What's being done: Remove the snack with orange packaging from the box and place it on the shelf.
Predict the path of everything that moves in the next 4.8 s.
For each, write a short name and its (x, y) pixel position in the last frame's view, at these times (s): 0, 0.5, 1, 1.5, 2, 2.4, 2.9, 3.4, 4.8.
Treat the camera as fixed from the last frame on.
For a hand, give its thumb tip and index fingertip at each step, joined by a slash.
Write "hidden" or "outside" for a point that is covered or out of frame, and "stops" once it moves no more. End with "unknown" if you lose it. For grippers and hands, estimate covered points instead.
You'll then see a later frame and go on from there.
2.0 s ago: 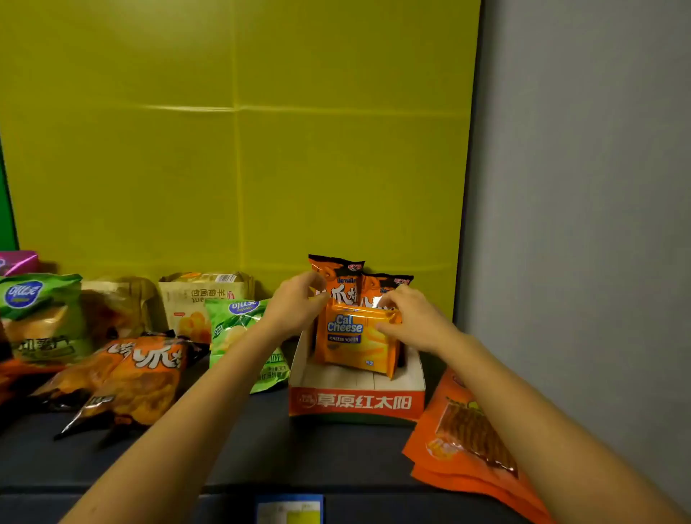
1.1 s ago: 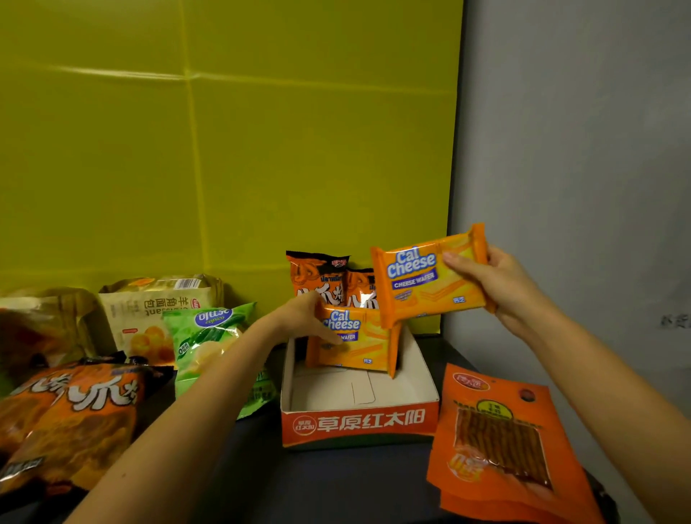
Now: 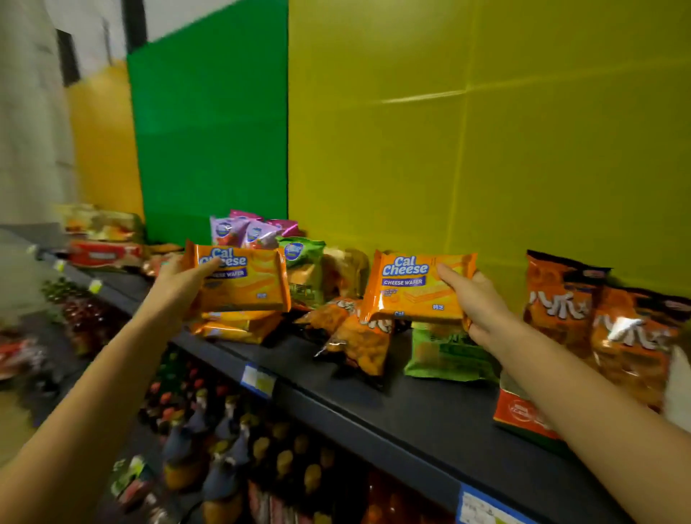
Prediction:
orange Cal Cheese wafer pack: (419, 287) (225, 275) (153, 244) (156, 209) (179, 212) (184, 218) (192, 232) (193, 247) hidden
orange Cal Cheese wafer pack: (238, 279) (20, 283) outside (41, 215) (108, 221) (129, 232) (152, 247) (151, 246) hidden
red biscuit pack: (106, 255) (106, 255) (106, 255) (106, 255) (106, 255) (106, 255) (106, 255) (106, 255) (100, 224)
left hand: (222, 257)/(226, 254) (7, 261)/(9, 259) outside (39, 201)/(39, 201) (112, 212)/(109, 215) (140, 228)/(134, 231) (150, 243)/(156, 250) (145, 247)/(157, 250) (76, 203)/(93, 212)
right hand: (435, 264)/(435, 270) (228, 248)/(242, 258) (146, 220)/(182, 234) (166, 202)/(162, 203) (192, 205)/(187, 206) (198, 213)/(194, 215) (203, 221)/(212, 230) (203, 242)/(215, 244) (98, 231)/(123, 218)

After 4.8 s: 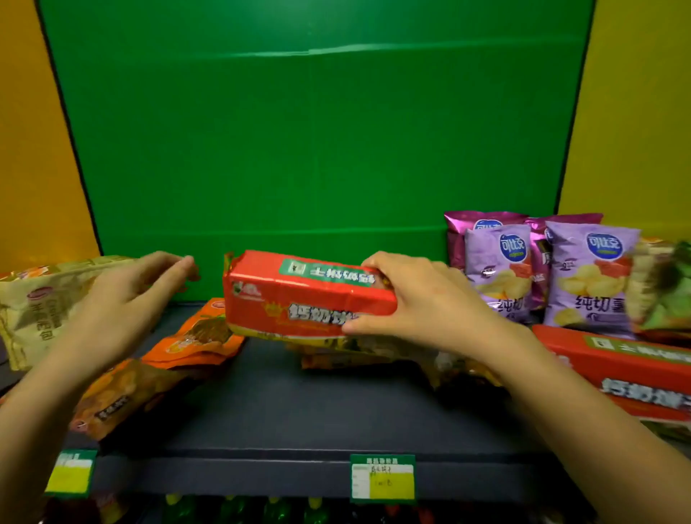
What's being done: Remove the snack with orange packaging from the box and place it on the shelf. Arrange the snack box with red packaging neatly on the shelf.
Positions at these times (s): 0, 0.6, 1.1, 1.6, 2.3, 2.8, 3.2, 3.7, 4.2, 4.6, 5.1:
red biscuit pack: (318, 306) outside outside (636, 271) outside outside outside outside outside outside outside
red biscuit pack: (621, 378) (657, 390) (627, 293) (319, 357) hidden outside outside outside outside outside outside
left hand: (191, 259)/(206, 278) (677, 381)/(612, 318) outside/(658, 265) (383, 408)/(296, 306) unknown
right hand: (337, 327)/(354, 271) outside outside outside/(648, 244) outside/(11, 292) outside outside outside outside outside outside

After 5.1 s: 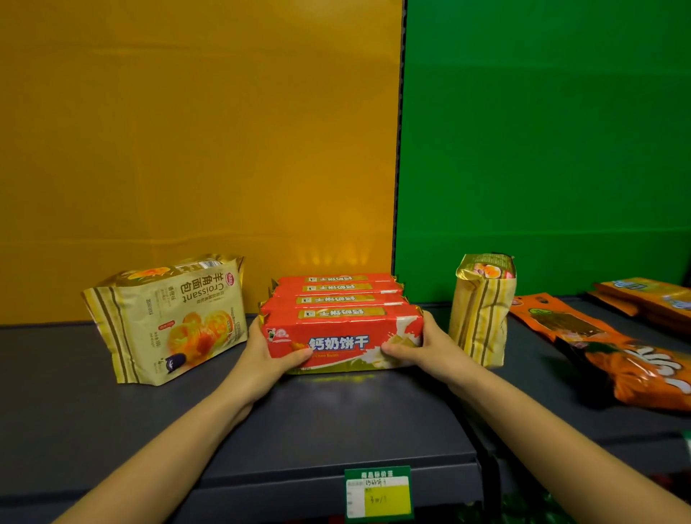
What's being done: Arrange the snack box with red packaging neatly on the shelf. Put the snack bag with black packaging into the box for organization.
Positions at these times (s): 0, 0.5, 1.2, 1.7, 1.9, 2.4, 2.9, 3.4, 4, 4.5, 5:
orange and black snack bag: (637, 373) (637, 373) outside outside outside outside outside outside outside outside outside
left hand: (313, 350)/(281, 308) (307, 324)/(286, 279) (609, 378)/(577, 377) outside outside outside outside outside outside outside outside
right hand: (380, 350)/(399, 312) (431, 364)/(432, 325) (676, 392)/(640, 358) outside outside outside outside outside outside outside outside

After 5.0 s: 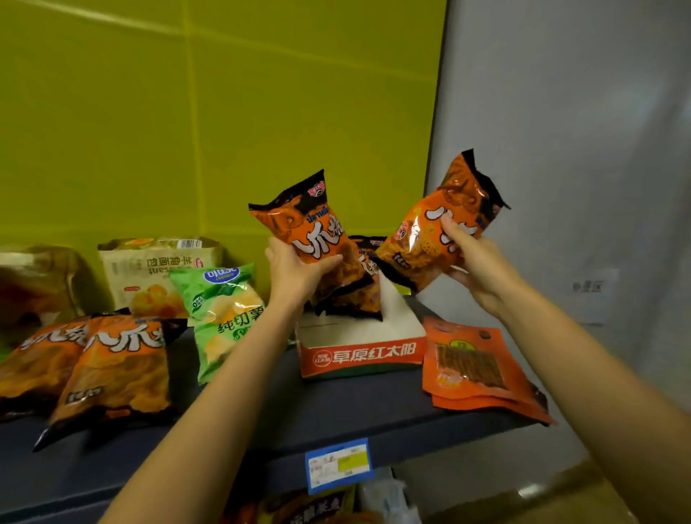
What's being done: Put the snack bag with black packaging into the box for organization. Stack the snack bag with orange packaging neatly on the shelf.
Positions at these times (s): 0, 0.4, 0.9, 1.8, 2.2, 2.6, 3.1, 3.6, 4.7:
orange and black snack bag: (441, 225) (409, 254) (400, 277) (432, 275) (432, 275) (432, 275) (432, 275) (432, 275) hidden
orange and black snack bag: (313, 240) (316, 267) (318, 277) (332, 282) (332, 282) (332, 282) (332, 282) (332, 282) hidden
orange spicy strip packet: (473, 364) (473, 364) (473, 364) (490, 363) (491, 347) (591, 308) outside (504, 360) hidden
orange spicy strip packet: (475, 403) (475, 403) (475, 403) (475, 403) (475, 403) (486, 374) (510, 373) (246, 464) hidden
left hand: (349, 252)/(300, 234) (340, 289)/(300, 262) (338, 289)/(298, 267) (415, 337)/(399, 337) (445, 357)/(428, 362) (484, 365)/(434, 364) (511, 377)/(473, 350) (237, 518)/(216, 492) unknown
right hand: (438, 218)/(436, 216) (382, 249)/(378, 249) (362, 268)/(390, 237) (488, 326)/(506, 342) (497, 329)/(509, 352) (597, 285)/(583, 296) (676, 277)/(639, 288) (478, 286)/(467, 302) unknown

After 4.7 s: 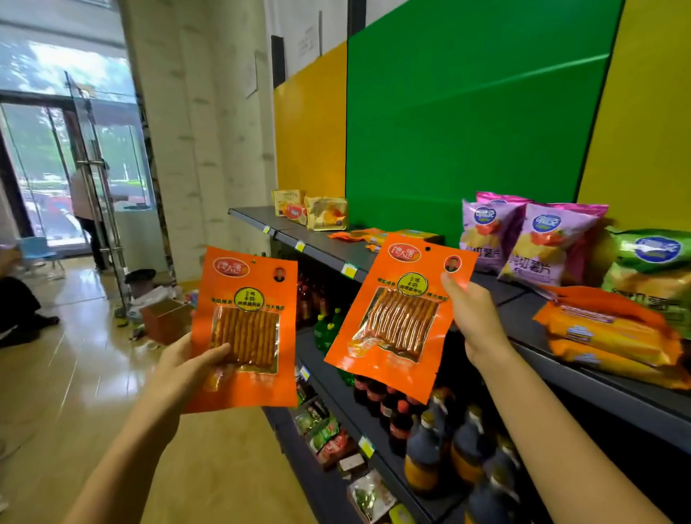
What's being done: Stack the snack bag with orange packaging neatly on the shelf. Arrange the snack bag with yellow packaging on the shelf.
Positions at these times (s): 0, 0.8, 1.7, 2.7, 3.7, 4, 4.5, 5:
orange spicy strip packet: (402, 314) (355, 241) (389, 215) (370, 237) stops
orange spicy strip packet: (244, 331) (262, 232) (336, 214) (346, 237) (344, 236) (337, 233) stops
yellow croissant bag: (326, 213) (326, 213) (326, 213) (326, 213) (326, 213) (326, 213) (327, 215) (305, 191)
left hand: (230, 340)/(229, 328) (256, 235)/(257, 234) (335, 216)/(338, 215) (348, 222)/(353, 224) (350, 219)/(358, 218) (326, 207)/(325, 210) (271, 203)/(272, 206) (266, 194)/(266, 194)
right hand: (442, 271)/(435, 287) (364, 215)/(361, 229) (389, 193)/(383, 199) (366, 224)/(377, 226) (346, 225)/(366, 230) (336, 208)/(346, 201) (320, 214)/(328, 196) (292, 188)/(309, 183)

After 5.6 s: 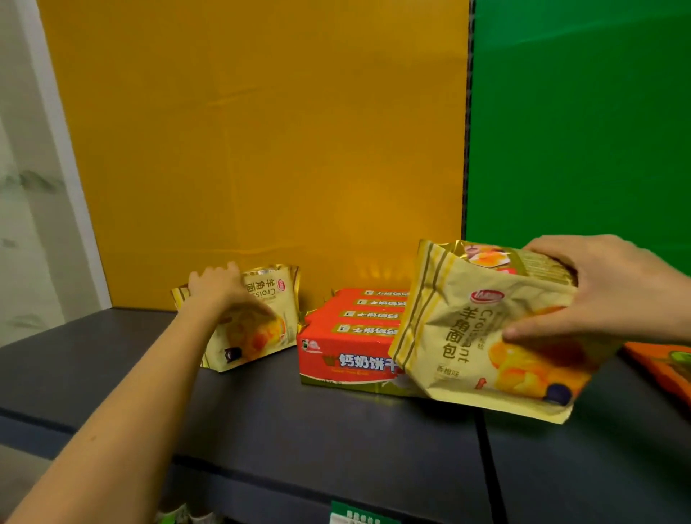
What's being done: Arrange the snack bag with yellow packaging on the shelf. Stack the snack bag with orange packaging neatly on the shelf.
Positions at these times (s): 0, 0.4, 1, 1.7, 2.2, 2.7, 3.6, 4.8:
yellow croissant bag: (499, 330) (546, 329) outside hidden hidden hidden hidden hidden
yellow croissant bag: (243, 317) (232, 301) outside hidden outside outside hidden hidden
left hand: (278, 311)/(234, 282) (262, 298)/(227, 280) outside unknown
right hand: (507, 336)/(512, 284) (556, 340)/(563, 281) unknown

